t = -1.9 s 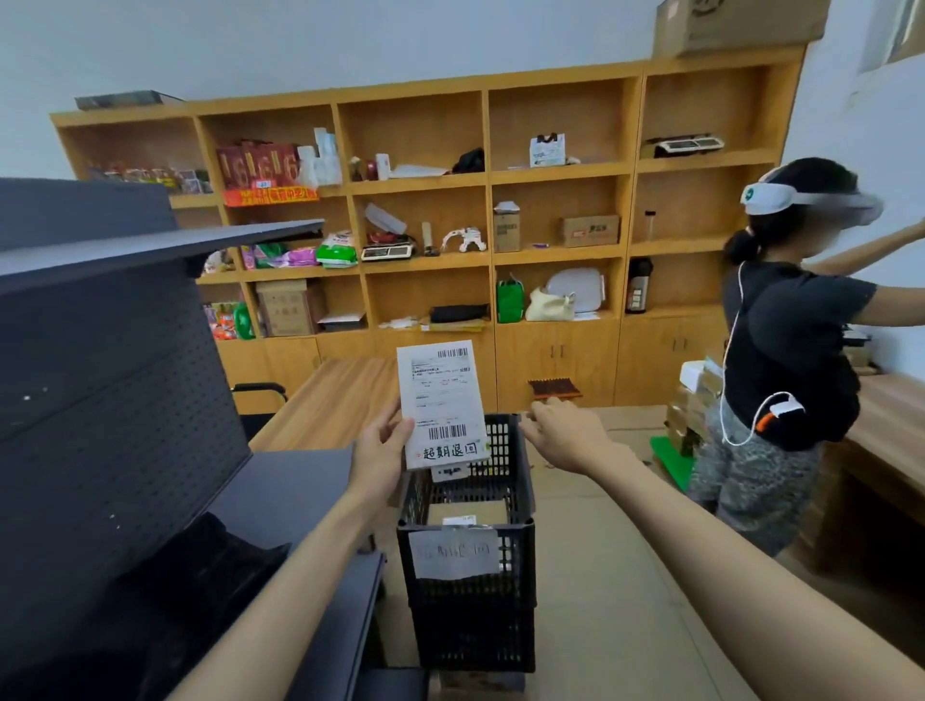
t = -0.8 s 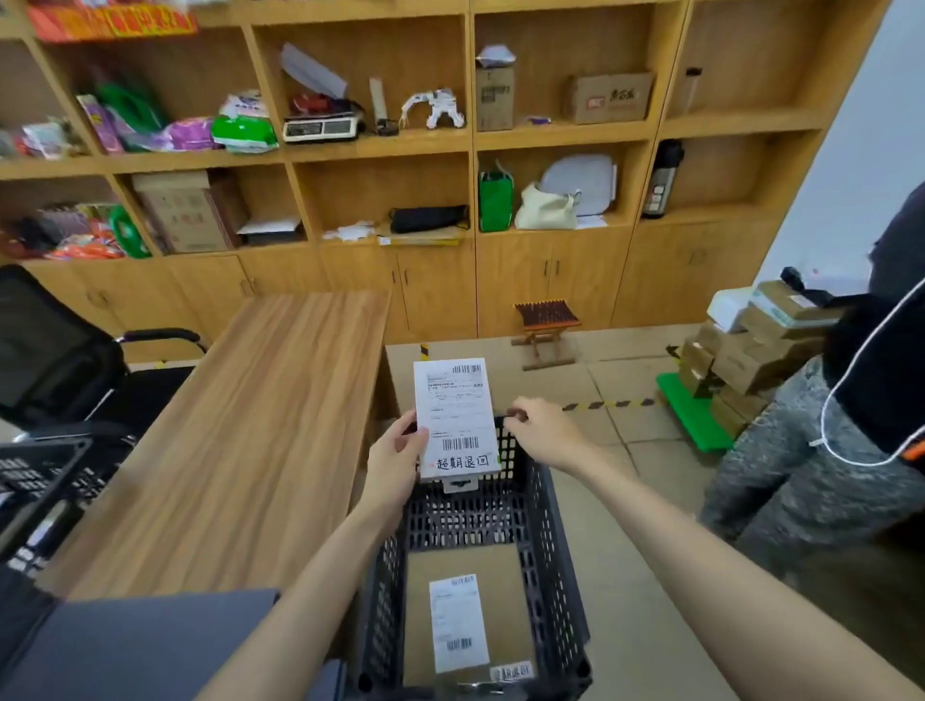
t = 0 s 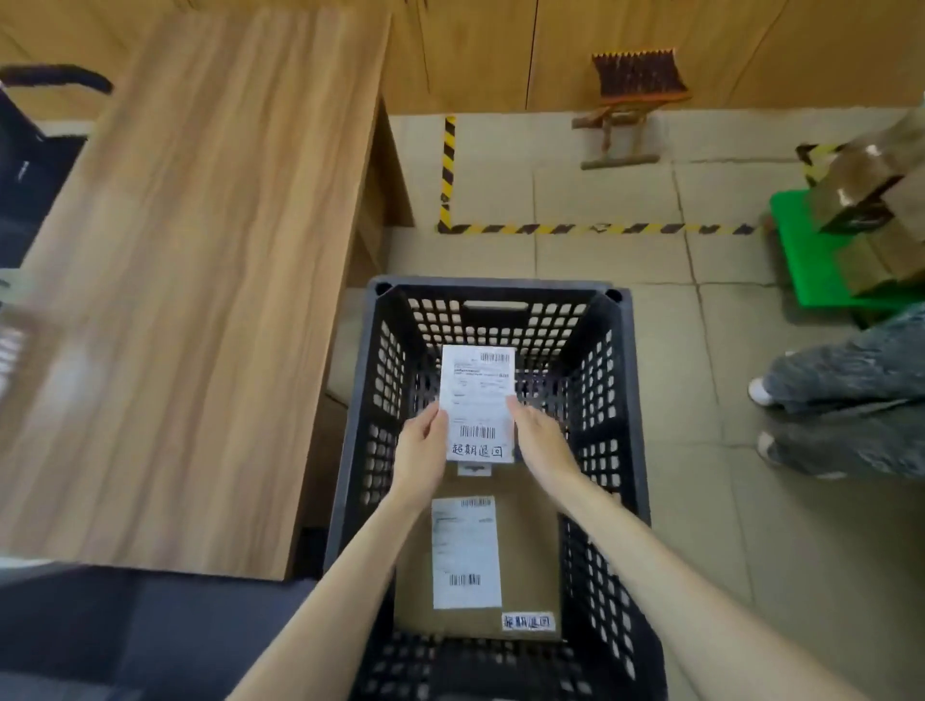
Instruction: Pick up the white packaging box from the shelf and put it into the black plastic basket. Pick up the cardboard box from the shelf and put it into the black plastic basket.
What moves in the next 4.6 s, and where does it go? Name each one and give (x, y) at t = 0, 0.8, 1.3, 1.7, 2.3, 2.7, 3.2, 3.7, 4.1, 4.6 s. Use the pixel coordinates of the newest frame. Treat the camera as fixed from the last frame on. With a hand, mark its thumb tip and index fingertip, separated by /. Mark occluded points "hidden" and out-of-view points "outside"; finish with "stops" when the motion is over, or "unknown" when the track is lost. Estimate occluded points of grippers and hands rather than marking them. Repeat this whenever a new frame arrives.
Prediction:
small white packaging box: (477, 403) (451, 394) (458, 406) (458, 406) hidden hidden hidden hidden hidden hidden
left hand: (445, 417)/(467, 414) (430, 405)/(425, 396) (443, 355)/(433, 343) (135, 349)/(158, 369) unknown
right hand: (512, 403)/(488, 423) (478, 396)/(458, 404) (501, 342)/(518, 359) (270, 288)/(350, 288) unknown

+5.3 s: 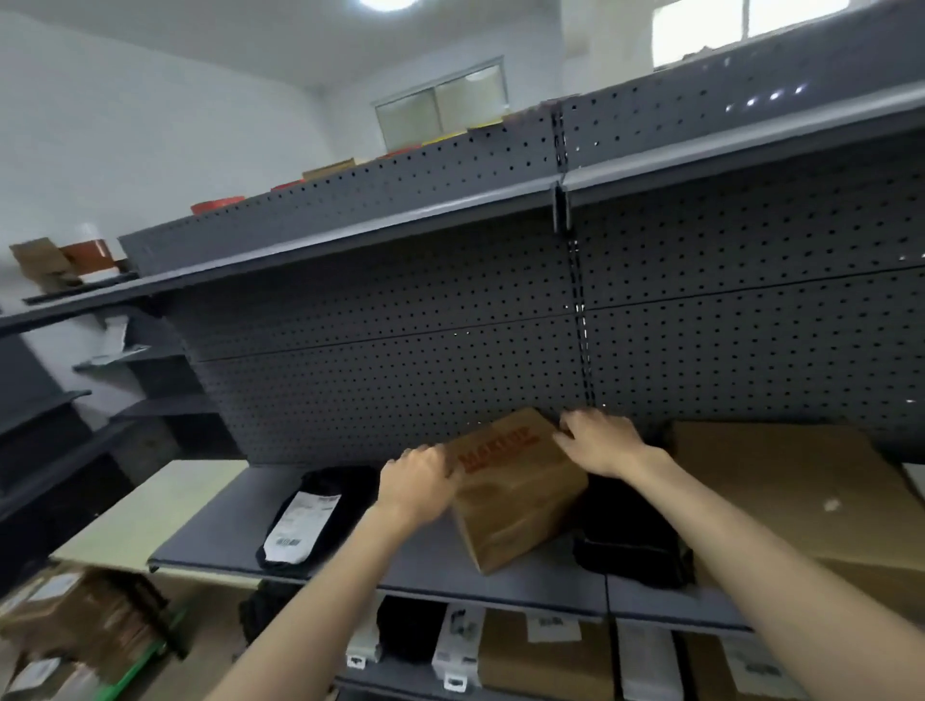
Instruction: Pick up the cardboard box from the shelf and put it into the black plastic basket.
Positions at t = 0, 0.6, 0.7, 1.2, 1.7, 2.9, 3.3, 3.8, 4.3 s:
cardboard box with red MAKEUP print: (515, 484) (503, 486) (498, 490) (487, 463) (486, 483) (484, 485) (484, 467) stops
left hand: (455, 462)/(440, 465) (456, 480)/(438, 495) (445, 478)/(430, 490) (428, 484)/(424, 470) (402, 487)/(417, 499) (405, 476)/(420, 484) (412, 488)/(421, 477) (415, 499)/(416, 478) (424, 496)/(418, 471)
right hand: (553, 427)/(563, 424) (545, 454)/(563, 458) (538, 460)/(560, 465) (527, 485)/(542, 470) (515, 439)/(535, 464) (526, 472)/(521, 484) (511, 477)/(530, 477) (519, 497)/(531, 477) (514, 501)/(533, 466)

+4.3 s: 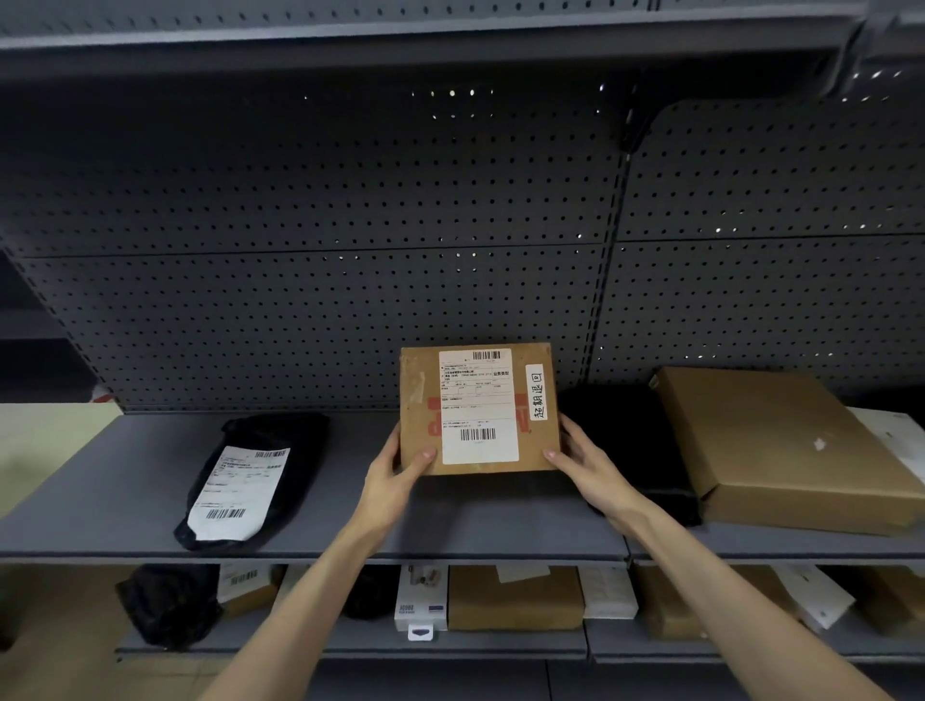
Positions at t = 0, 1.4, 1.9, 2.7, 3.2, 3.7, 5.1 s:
cardboard box with red MAKEUP print: (478, 408) (396, 299) (564, 345) hidden hidden hidden hidden
left hand: (434, 450)/(413, 420) (336, 347)/(329, 312) (494, 366)/(492, 322) outside outside outside outside
right hand: (543, 452)/(554, 412) (494, 350)/(508, 310) (702, 433)/(734, 383) unknown

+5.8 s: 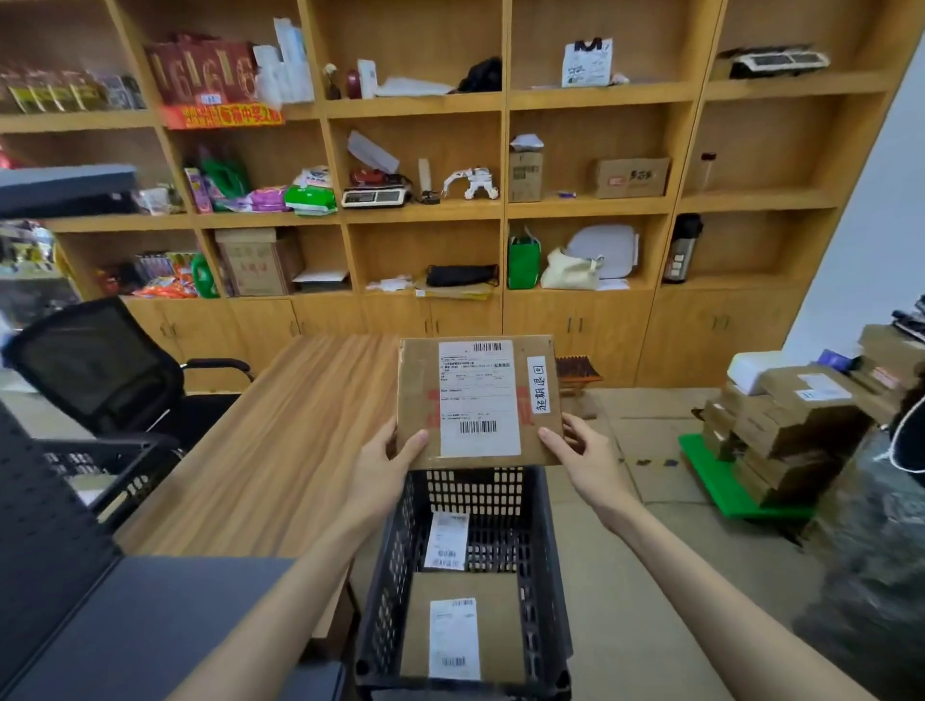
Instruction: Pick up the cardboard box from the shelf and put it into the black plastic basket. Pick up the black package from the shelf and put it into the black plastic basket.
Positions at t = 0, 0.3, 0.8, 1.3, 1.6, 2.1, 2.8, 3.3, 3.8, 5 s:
cardboard box with red MAKEUP print: (478, 402) (493, 396) (476, 463) (459, 557) (454, 595) (448, 586) (453, 538) hidden hidden hidden
left hand: (425, 431)/(418, 414) (442, 437)/(440, 428) (435, 512)/(435, 504) (422, 602)/(419, 598) (418, 642)/(407, 645) (422, 602)/(409, 593) (445, 344)/(434, 340) (375, 330)/(361, 329) (36, 495)/outside unknown
right hand: (545, 431)/(546, 409) (533, 438)/(535, 428) (517, 510)/(520, 503) (506, 603)/(512, 601) (503, 634)/(509, 632) (497, 605)/(502, 606) (474, 343)/(485, 351) (414, 315)/(421, 320) (129, 437)/(138, 438) unknown

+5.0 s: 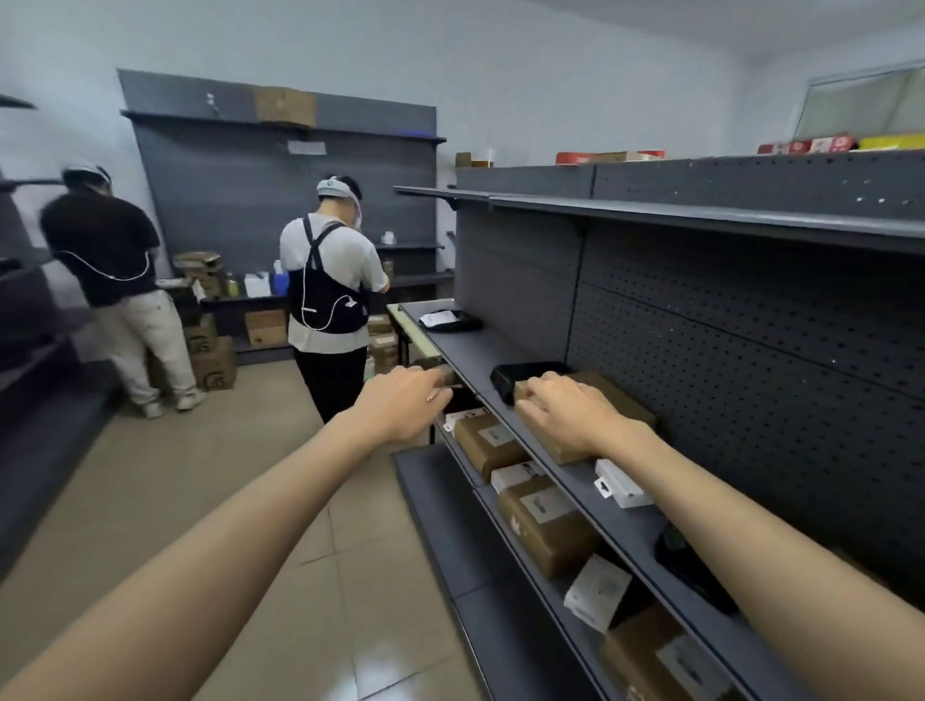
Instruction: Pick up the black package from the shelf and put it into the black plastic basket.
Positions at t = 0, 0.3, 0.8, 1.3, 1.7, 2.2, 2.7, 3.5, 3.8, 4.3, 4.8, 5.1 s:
black plastic package with label: (523, 379) (523, 379) (523, 379) (523, 379) (523, 379) (523, 379) (531, 374) (515, 352) (510, 350) (510, 355) stops
left hand: (449, 386)/(438, 388) (414, 343)/(406, 342) (409, 311)/(402, 310) (430, 317)/(434, 315) (453, 336)/(461, 334) (488, 346)/(497, 344) (502, 369)/(517, 367) (496, 336)/(508, 350) (493, 339)/(508, 332) (490, 330)/(498, 341) (485, 352)/(488, 355) (483, 348)/(492, 353)
right hand: (519, 397)/(531, 401) (467, 344)/(476, 347) (443, 316)/(451, 316) (464, 328)/(472, 335) (483, 350)/(494, 357) (505, 361)/(516, 368) (511, 369)/(527, 375) (499, 342)/(516, 347) (496, 340)/(508, 339) (503, 357)/(511, 364) (498, 366)/(506, 371) (494, 362)/(502, 362)

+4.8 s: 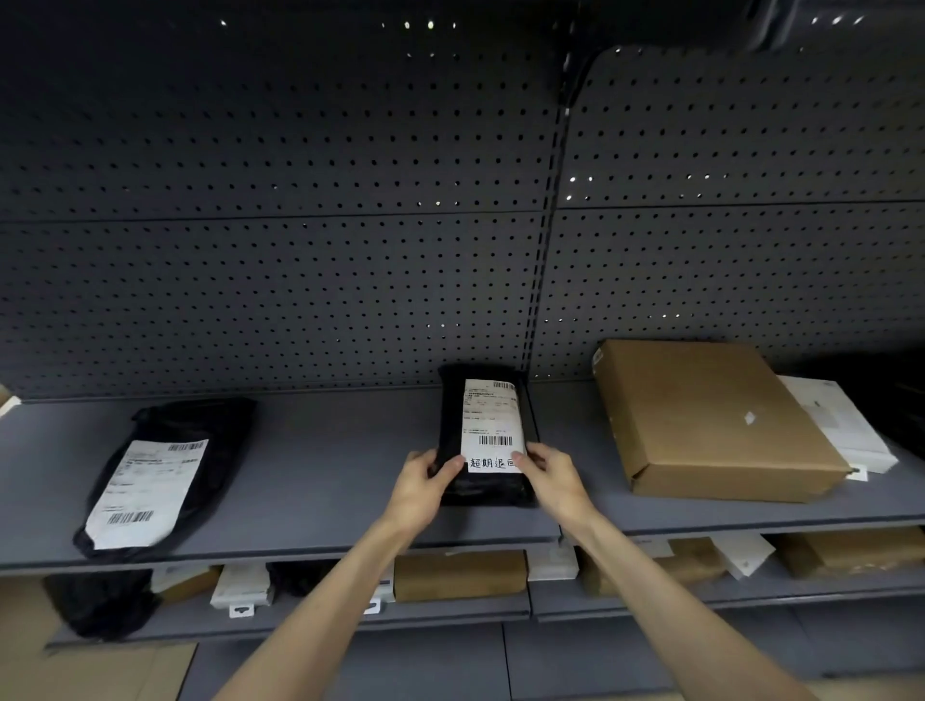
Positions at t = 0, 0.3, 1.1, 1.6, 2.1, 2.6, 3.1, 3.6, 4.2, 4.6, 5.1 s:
black plastic package with label: (487, 434) (487, 432) (475, 314) (479, 265) (487, 266) (604, 290) outside hidden hidden hidden hidden
left hand: (461, 459)/(463, 459) (458, 459)/(462, 448) (442, 382)/(440, 350) (438, 338)/(435, 302) (450, 333)/(433, 300) (546, 354)/(543, 311) outside unknown
right hand: (515, 458)/(514, 451) (516, 462)/(510, 446) (514, 372)/(514, 343) (517, 329)/(528, 292) (531, 332)/(536, 294) (638, 378)/(652, 334) outside unknown

